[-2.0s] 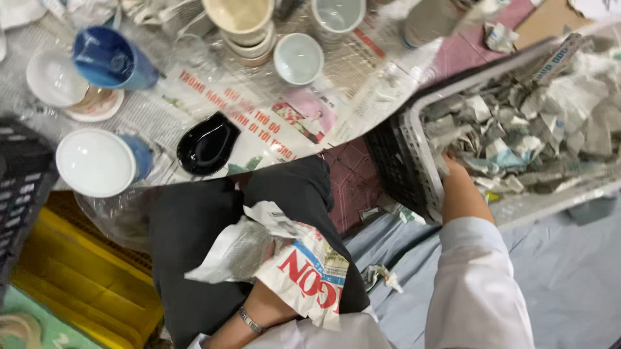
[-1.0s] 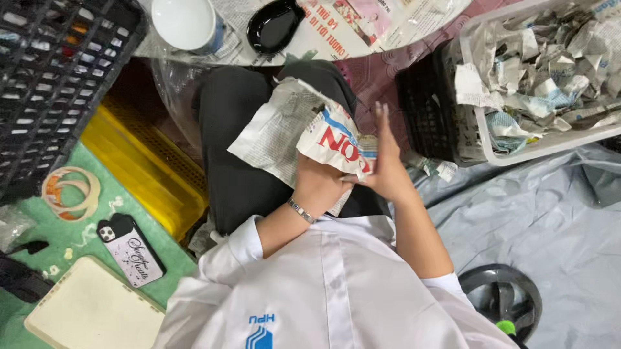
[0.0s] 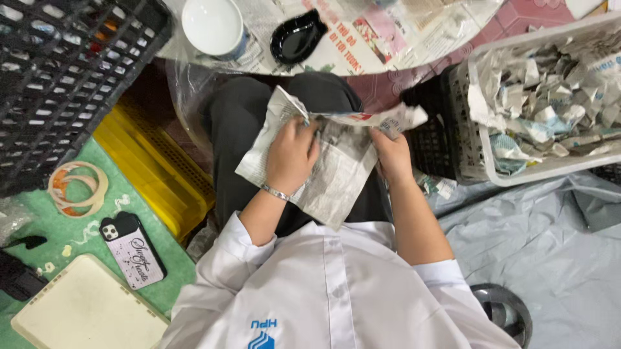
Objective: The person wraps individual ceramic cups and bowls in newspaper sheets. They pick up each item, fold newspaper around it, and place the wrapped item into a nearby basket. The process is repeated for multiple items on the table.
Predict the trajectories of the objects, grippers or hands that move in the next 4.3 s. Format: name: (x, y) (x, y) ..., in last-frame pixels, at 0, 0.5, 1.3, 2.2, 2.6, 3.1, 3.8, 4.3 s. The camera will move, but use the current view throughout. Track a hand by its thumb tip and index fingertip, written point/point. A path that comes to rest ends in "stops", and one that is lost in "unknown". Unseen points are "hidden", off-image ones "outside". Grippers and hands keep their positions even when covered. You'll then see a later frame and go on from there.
newspaper sheet with red masthead: (325, 160) (325, 158) (313, 151) (319, 144) (327, 159) (334, 146) (320, 155) (327, 187)
left hand: (319, 142)/(318, 123) (342, 164)/(341, 131) (346, 163)/(346, 132) (342, 167)/(340, 130) (348, 148)/(339, 121) (344, 154)/(342, 112) (263, 170)/(283, 156) (294, 225)/(299, 212)
right hand: (370, 118)/(364, 111) (375, 116)/(383, 100) (297, 96)/(291, 77) (353, 99)/(361, 74) (377, 132)/(386, 104) (390, 124)/(395, 111) (372, 182)/(354, 168) (381, 197)/(376, 198)

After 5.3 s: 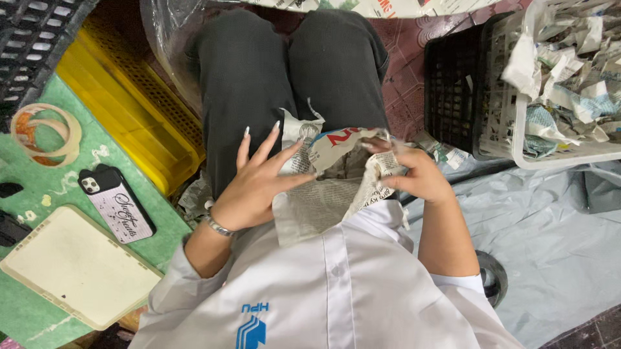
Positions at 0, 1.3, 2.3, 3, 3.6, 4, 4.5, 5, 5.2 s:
newspaper sheet with red masthead: (330, 179) (340, 129) (364, 107) (385, 111) (377, 93) (370, 97) (371, 94) (340, 124) (338, 125)
left hand: (289, 204)/(311, 180) (304, 157)/(277, 123) (369, 153)/(372, 108) (367, 170)/(375, 140) (362, 159)/(372, 119) (353, 171)/(368, 123) (360, 169)/(365, 119) (354, 165)/(355, 125) (349, 151)/(353, 120)
right hand: (382, 182)/(376, 161) (395, 110)/(395, 89) (401, 118)/(399, 106) (412, 98)/(422, 83) (398, 102)/(392, 95) (403, 92)/(398, 87) (412, 83)/(411, 78) (373, 160)/(361, 151) (374, 160)/(360, 150)

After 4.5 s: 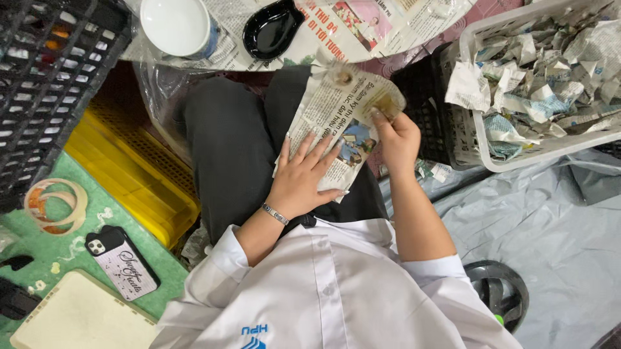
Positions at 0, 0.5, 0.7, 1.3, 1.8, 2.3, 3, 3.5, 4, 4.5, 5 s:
newspaper sheet with red masthead: (340, 126) (317, 155) (316, 157) (314, 157) (319, 163) (325, 169) (322, 164) (321, 148) (335, 163) (314, 155) (324, 167)
left hand: (343, 193)/(338, 148) (337, 191)/(332, 155) (330, 178)/(329, 150) (342, 169)/(336, 135) (343, 186)/(322, 119) (326, 222)/(326, 173) (309, 192)/(317, 176) (303, 139)/(290, 137) (319, 173)/(314, 142) (315, 168)/(319, 169) (313, 168)/(306, 143)
right hand: (373, 111)/(372, 107) (352, 183)/(339, 177) (354, 183)/(339, 176) (346, 200)/(327, 193) (371, 163)/(351, 155) (364, 191)/(358, 173) (353, 187)/(346, 172) (344, 136)/(359, 143) (355, 157)/(360, 145) (318, 179)/(315, 140) (342, 170)/(329, 149)

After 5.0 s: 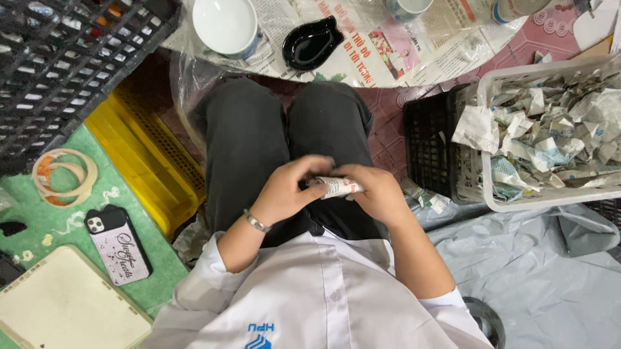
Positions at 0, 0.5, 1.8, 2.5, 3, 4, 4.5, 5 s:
newspaper sheet with red masthead: (336, 186) (339, 193) (335, 168) (341, 168) (331, 174) outside outside outside
left hand: (327, 185)/(324, 161) (315, 167)/(329, 165) (321, 156)/(315, 150) (331, 176)/(329, 167) (336, 185)/(327, 180) outside outside outside
right hand: (351, 191)/(343, 169) (354, 177)/(335, 167) (340, 177)/(359, 152) (356, 176)/(360, 155) (357, 182)/(349, 148) outside outside outside

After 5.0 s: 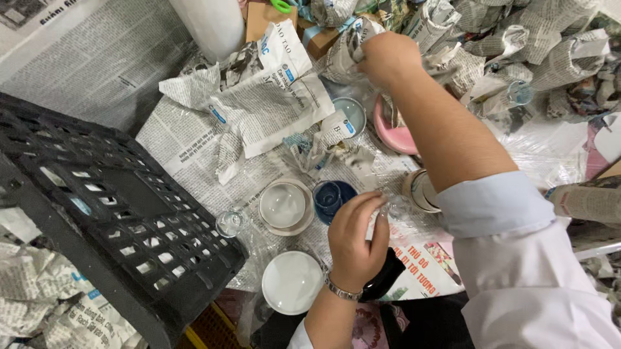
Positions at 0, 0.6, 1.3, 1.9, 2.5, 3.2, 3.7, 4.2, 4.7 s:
newspaper sheet with blue headline: (347, 58) (393, 235) (386, 223) (419, 254) (412, 229) (401, 239) (414, 225) (420, 211) (400, 239)
newspaper-wrapped cup: (353, 50) (387, 227) (384, 217) (411, 245) (411, 223) (398, 229) (384, 221) (390, 217) (363, 206)
left hand: (383, 215)/(382, 199) (359, 244)/(364, 193) (327, 225)/(348, 191) (362, 244)/(381, 189) (379, 224)/(365, 178) (344, 205)/(360, 187) (351, 215)/(354, 184) (343, 208)/(349, 175) (310, 206)/(332, 181)
right hand: (351, 73)/(367, 60) (388, 276)/(386, 251) (401, 280)/(418, 263) (424, 239)/(426, 214) (431, 245)/(433, 216) (428, 265)/(407, 236) (453, 228)/(447, 229) (447, 249)/(459, 238) (424, 223)/(440, 201)

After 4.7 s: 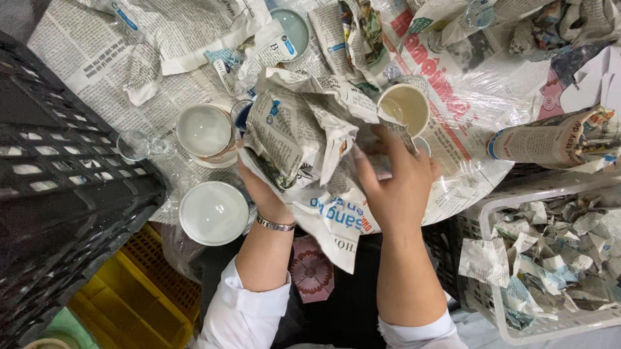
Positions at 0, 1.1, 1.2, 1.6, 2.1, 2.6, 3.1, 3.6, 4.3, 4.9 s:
newspaper sheet with blue headline: (325, 170) (294, 212) (291, 210) (297, 199) (312, 194) (341, 162) (366, 151) (323, 91) (318, 96) (282, 248)
newspaper-wrapped cup: (293, 136) (281, 207) (281, 205) (285, 194) (310, 174) (419, 145) (491, 154) (462, 147) (448, 127) (453, 122)
left hand: (243, 138)/(269, 112) (226, 192)/(267, 150) (227, 194)/(268, 152) (238, 171)/(273, 134) (267, 158)/(286, 125) (318, 146)/(313, 122) (318, 162)/(320, 136) (337, 163)/(329, 113) (312, 153)/(307, 128) (284, 274)/(293, 265)
right hand: (357, 157)/(375, 133) (296, 237)/(305, 193) (290, 231)/(297, 196) (296, 215)/(312, 175) (332, 178)/(344, 162) (419, 137)/(426, 152) (475, 164)/(472, 137) (460, 158)/(454, 136) (467, 129)/(469, 128) (372, 273)/(391, 241)

